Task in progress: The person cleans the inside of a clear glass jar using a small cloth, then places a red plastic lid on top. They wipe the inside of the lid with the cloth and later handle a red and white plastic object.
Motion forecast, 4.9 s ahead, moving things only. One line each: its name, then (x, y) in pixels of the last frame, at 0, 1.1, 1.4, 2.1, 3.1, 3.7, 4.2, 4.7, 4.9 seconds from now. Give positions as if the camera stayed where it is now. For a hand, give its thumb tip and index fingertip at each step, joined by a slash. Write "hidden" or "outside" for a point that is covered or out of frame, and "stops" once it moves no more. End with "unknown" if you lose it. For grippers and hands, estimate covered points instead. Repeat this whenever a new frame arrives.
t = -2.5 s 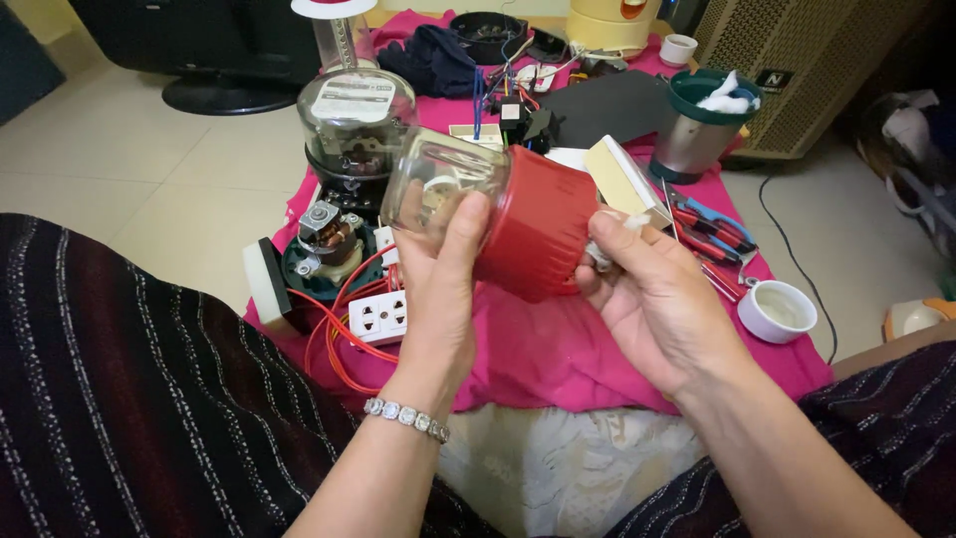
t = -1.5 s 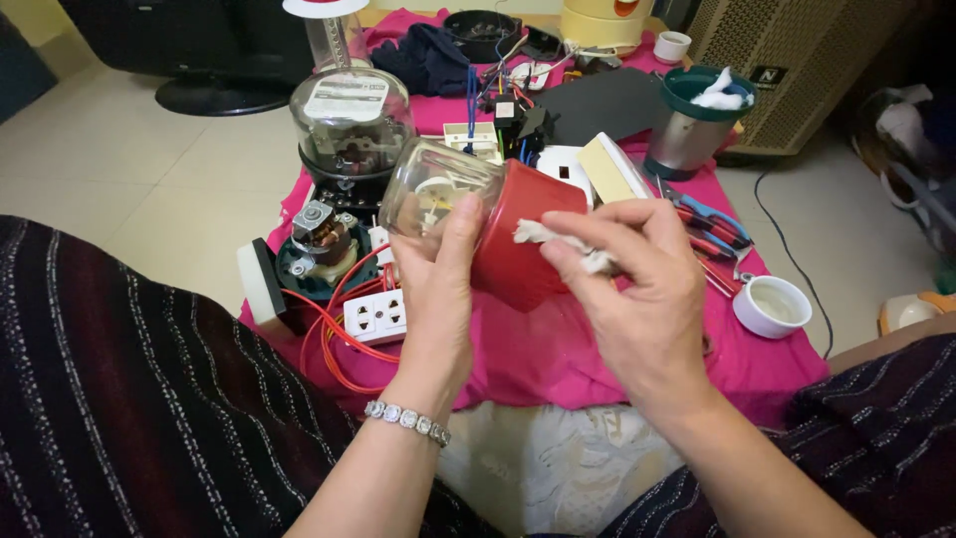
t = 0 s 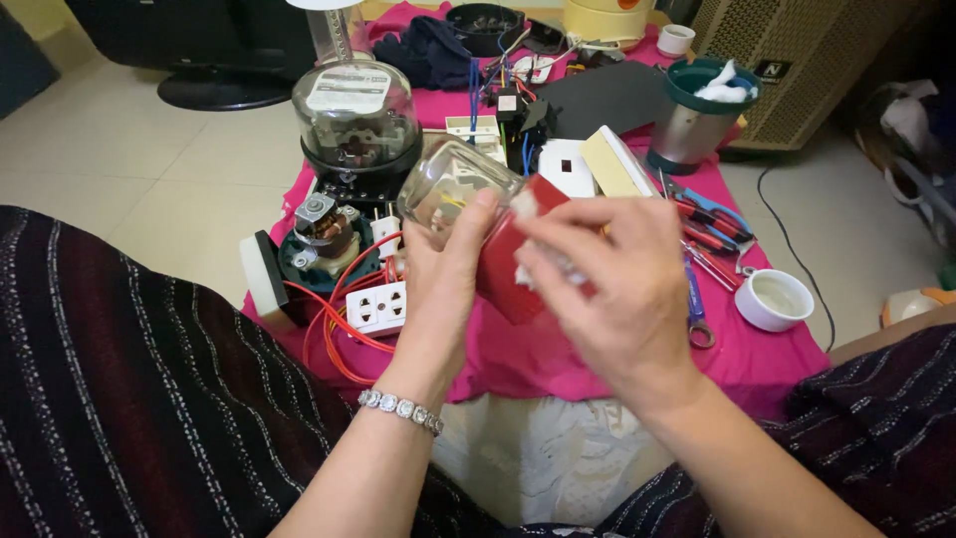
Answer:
clear glass jar with red base: (485, 221) (478, 182) (440, 179) (457, 174) (529, 69) (497, 153) (478, 182) (488, 178) outside
small white cloth: (529, 224) (527, 317) (574, 259) (643, 278) hidden hidden hidden hidden hidden
red and white lantern with black handle: (335, 25) (335, 25) (335, 25) (335, 25) (335, 25) (335, 25) (361, 97) (355, 10) outside
left hand: (484, 204)/(463, 208) (458, 195)/(430, 172) (433, 204)/(385, 182) (477, 204)/(420, 145) (547, 195)/(522, 62) (407, 136)/(369, 186) (369, 143)/(340, 154) (367, 101)/(350, 92) (360, 59)/(346, 44)
right hand: (526, 256)/(523, 226) (539, 284)/(501, 299) (575, 230)/(539, 246) (645, 211)/(614, 217) (518, 164)/(598, 75) (484, 172)/(547, 117) (462, 211)/(505, 150) (477, 213)/(518, 144) (504, 174)/(549, 157)

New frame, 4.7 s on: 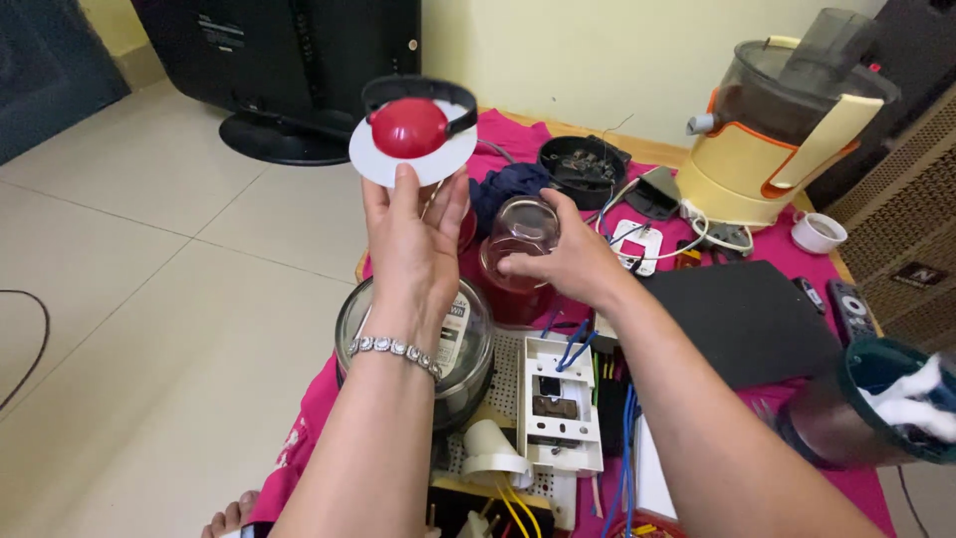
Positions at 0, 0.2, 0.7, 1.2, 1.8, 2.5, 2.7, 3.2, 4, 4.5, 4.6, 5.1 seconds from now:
clear glass jar with red base: (518, 257) (425, 83) stops
small white cloth: hidden hidden (657, 214) (628, 254) (597, 259) (561, 193) (563, 224) (536, 200) (572, 196) (505, 216) (535, 201) (536, 211)
red and white lantern with black handle: (417, 154) (420, 119) (504, 161) (524, 279) (507, 286) (505, 222) (492, 210) (499, 212) (507, 210) (493, 235) (502, 235) (502, 238)
left hand: (397, 162)/(379, 147) (395, 129)/(380, 107) (446, 172)/(477, 147) (474, 269)/(507, 278) (463, 261)/(485, 285) (526, 266)/(523, 247) (540, 268)/(526, 249) (545, 268)/(527, 239) (531, 261)/(521, 241) (527, 261)/(522, 243) (535, 255)/(524, 239) (534, 261)/(533, 247)
right hand: (498, 267)/(540, 195) (527, 230)/(570, 209) (648, 223)/(640, 197) (618, 257)/(612, 253) (603, 241)/(590, 250) (575, 189)/(584, 194) (529, 226)/(528, 216) (556, 198)/(557, 198) (600, 197)/(584, 204) (530, 238)/(516, 201) (563, 211)/(545, 191) (565, 221)/(549, 207)

